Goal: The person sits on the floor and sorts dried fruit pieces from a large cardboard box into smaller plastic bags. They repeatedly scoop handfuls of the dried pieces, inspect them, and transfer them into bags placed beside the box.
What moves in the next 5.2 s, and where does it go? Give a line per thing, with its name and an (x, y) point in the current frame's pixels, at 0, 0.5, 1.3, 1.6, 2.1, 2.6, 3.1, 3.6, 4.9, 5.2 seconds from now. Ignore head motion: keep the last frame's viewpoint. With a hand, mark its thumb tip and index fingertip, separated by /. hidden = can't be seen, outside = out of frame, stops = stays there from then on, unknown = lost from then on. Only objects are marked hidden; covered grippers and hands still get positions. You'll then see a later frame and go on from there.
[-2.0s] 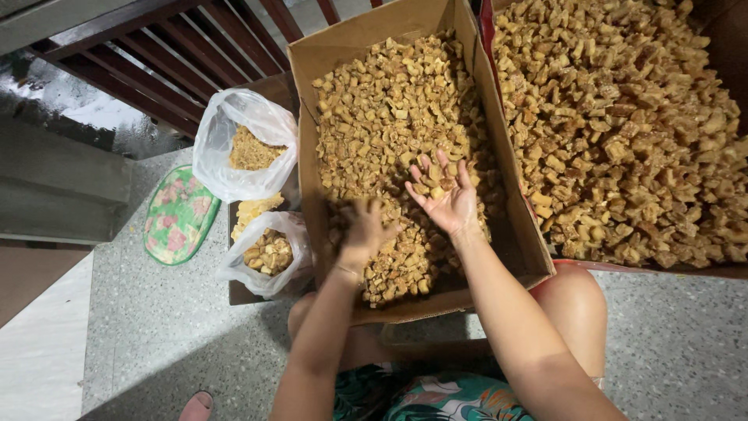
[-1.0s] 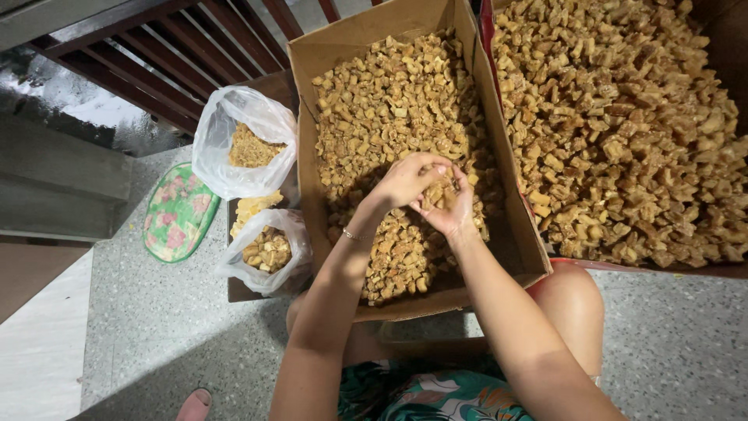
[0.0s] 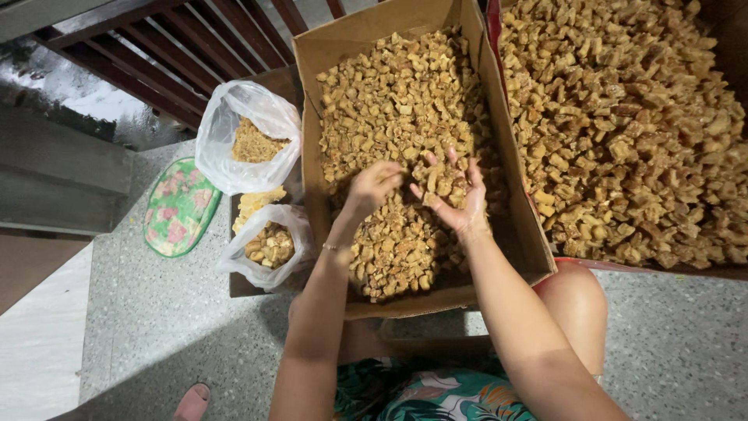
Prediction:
handful of dried fruit pieces: (444, 182) (441, 184) (676, 104) hidden hidden hidden hidden hidden hidden hidden
handful of dried fruit pieces: hidden hidden hidden hidden hidden hidden hidden (474, 177) (450, 180) (452, 185)
left hand: (397, 179)/(399, 171) (424, 154)/(432, 147) (388, 174)/(377, 156) (493, 189)/(489, 142) (436, 215)/(434, 185) (439, 250)/(427, 203) (420, 193)/(422, 192) (450, 221)/(436, 182) (405, 255)/(399, 230) (406, 215)/(409, 207)
right hand: (473, 160)/(450, 147) (465, 161)/(440, 157) outside/(718, 59) (691, 56)/(706, 57) (496, 118)/(492, 120) (465, 173)/(467, 170) (457, 166)/(442, 168) (497, 157)/(483, 152) (480, 161)/(453, 153) (478, 163)/(453, 154)

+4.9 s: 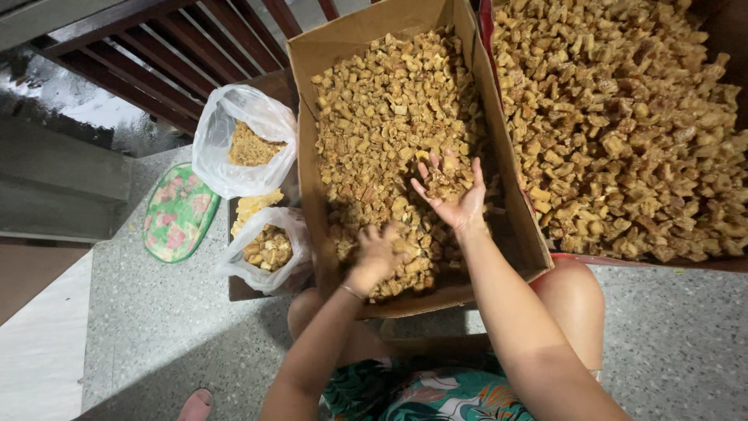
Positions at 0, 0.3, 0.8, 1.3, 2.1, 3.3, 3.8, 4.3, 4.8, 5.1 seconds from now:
handful of dried fruit pieces: (448, 179) (449, 184) (443, 182) (471, 165) hidden hidden hidden hidden hidden hidden
left hand: (404, 255)/(398, 230) (405, 215)/(407, 207) (419, 162)/(436, 145) (388, 163)/(395, 154) (416, 157)/(419, 154) (284, 163)/(277, 153) (387, 159)/(348, 123) (403, 175)/(380, 138) (412, 211)/(401, 186) (393, 209)/(395, 199)
right hand: (476, 159)/(449, 152) (475, 162)/(450, 153) (474, 157)/(436, 150) (500, 136)/(473, 142) (680, 78)/(716, 61) (477, 167)/(481, 159) (442, 123)/(454, 97) (411, 165)/(411, 132) (429, 198)/(426, 177) (425, 233)/(430, 195)

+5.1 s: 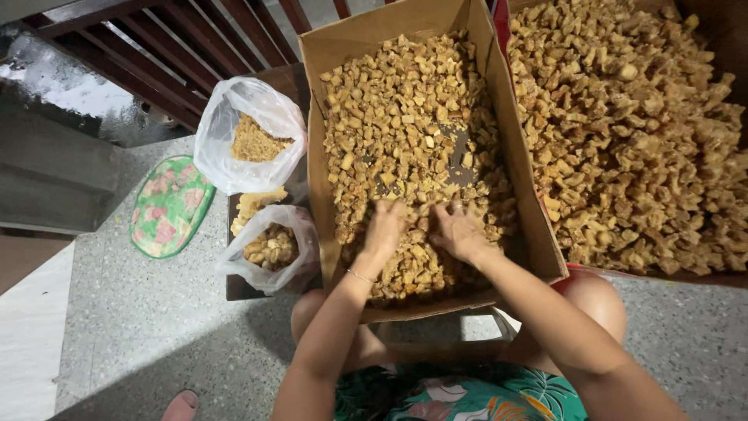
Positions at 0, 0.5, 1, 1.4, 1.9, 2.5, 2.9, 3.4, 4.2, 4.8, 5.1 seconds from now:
handful of dried fruit pieces: hidden (432, 194) (451, 197) (455, 195) (453, 197) (442, 200) (462, 188) (474, 186) (463, 190) (478, 186) (472, 186)
left hand: (402, 214)/(404, 203) (440, 159)/(437, 164) (423, 178)/(428, 170) (421, 197)/(418, 180) (445, 190)/(447, 179) (427, 171)/(431, 168) (400, 169)/(400, 155) (415, 241)/(403, 210) (446, 166)/(451, 156) (420, 214)/(414, 204) (381, 205)/(387, 205)
right hand: (433, 238)/(439, 202) (460, 167)/(430, 165) (474, 169)/(440, 155) (480, 167)/(453, 152) (477, 167)/(444, 162) (454, 172)/(440, 174) (487, 169)/(465, 157) (501, 170)/(484, 156) (492, 171)/(463, 159) (505, 169)/(488, 159) (499, 167)/(481, 159)

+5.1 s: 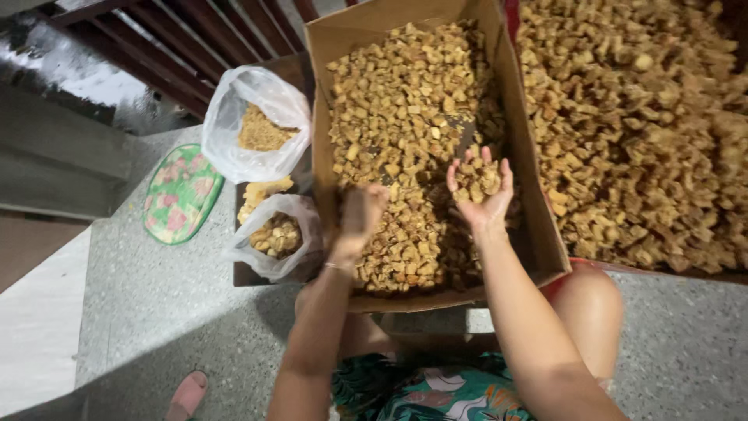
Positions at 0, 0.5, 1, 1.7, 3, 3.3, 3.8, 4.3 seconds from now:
handful of dried fruit pieces: (477, 179) (466, 181) (470, 180) (463, 184) (464, 185) (464, 185) (461, 185) (467, 188)
left hand: (383, 196)/(389, 196) (247, 189)/(245, 190) (417, 237)/(406, 204) (433, 178)/(443, 164) (458, 183)/(462, 168) (431, 165)/(443, 159) (436, 161)/(446, 159) (468, 171)/(464, 144)
right hand: (505, 160)/(487, 151) (492, 159)/(474, 153) (499, 159)/(479, 148) (494, 165)/(464, 147) (487, 165)/(461, 153) stops

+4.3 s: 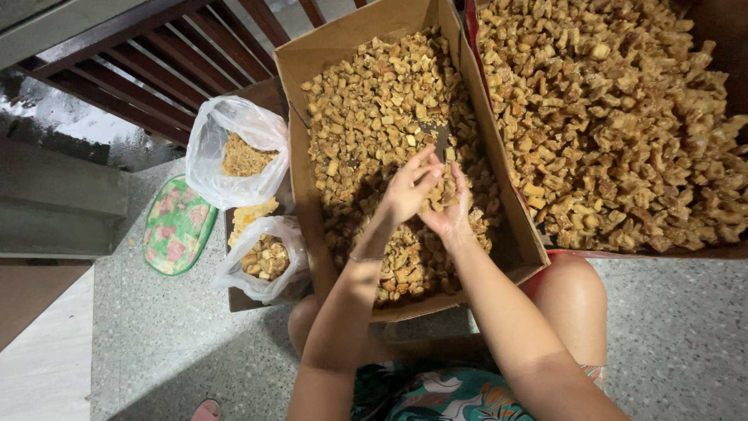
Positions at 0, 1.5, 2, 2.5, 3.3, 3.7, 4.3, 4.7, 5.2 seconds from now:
handful of dried fruit pieces: hidden hidden hidden hidden (431, 190) (451, 184) (424, 202) (424, 197) (422, 196)
left hand: (435, 173)/(430, 147) (362, 198)/(362, 195) (388, 157)/(362, 139) (399, 205)/(390, 192) (408, 175)/(417, 154) (364, 199)/(370, 197) (398, 132)/(398, 130) (409, 137)/(419, 125) (415, 147)/(417, 136)
right hand: (455, 163)/(427, 154) (496, 102)/(491, 100) (462, 157)/(459, 152) (466, 154)/(463, 150) (457, 154)/(416, 152) (472, 155)/(452, 156) (425, 177)/(421, 179) stops

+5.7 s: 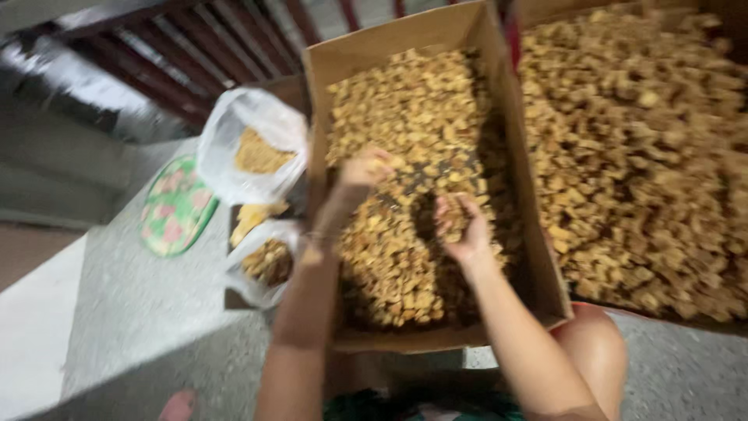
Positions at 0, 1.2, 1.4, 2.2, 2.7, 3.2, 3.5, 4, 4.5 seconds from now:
handful of dried fruit pieces: (452, 219) (463, 212) (473, 213) (461, 216) (462, 216) (475, 207) (477, 206) (478, 210) (479, 212)
left hand: (387, 170)/(388, 170) (306, 229)/(294, 202) (430, 269)/(415, 224) (450, 183)/(455, 191) (457, 180)/(468, 164) (388, 225)/(384, 225) (395, 238)/(387, 230) (266, 201)/(248, 193) (239, 182)/(217, 175)
right hand: (461, 196)/(444, 197) (486, 193)/(464, 189) (504, 189)/(477, 185) (500, 194)/(453, 184) (494, 194)/(457, 181) (504, 193)/(483, 185) (505, 192)/(484, 183) stops

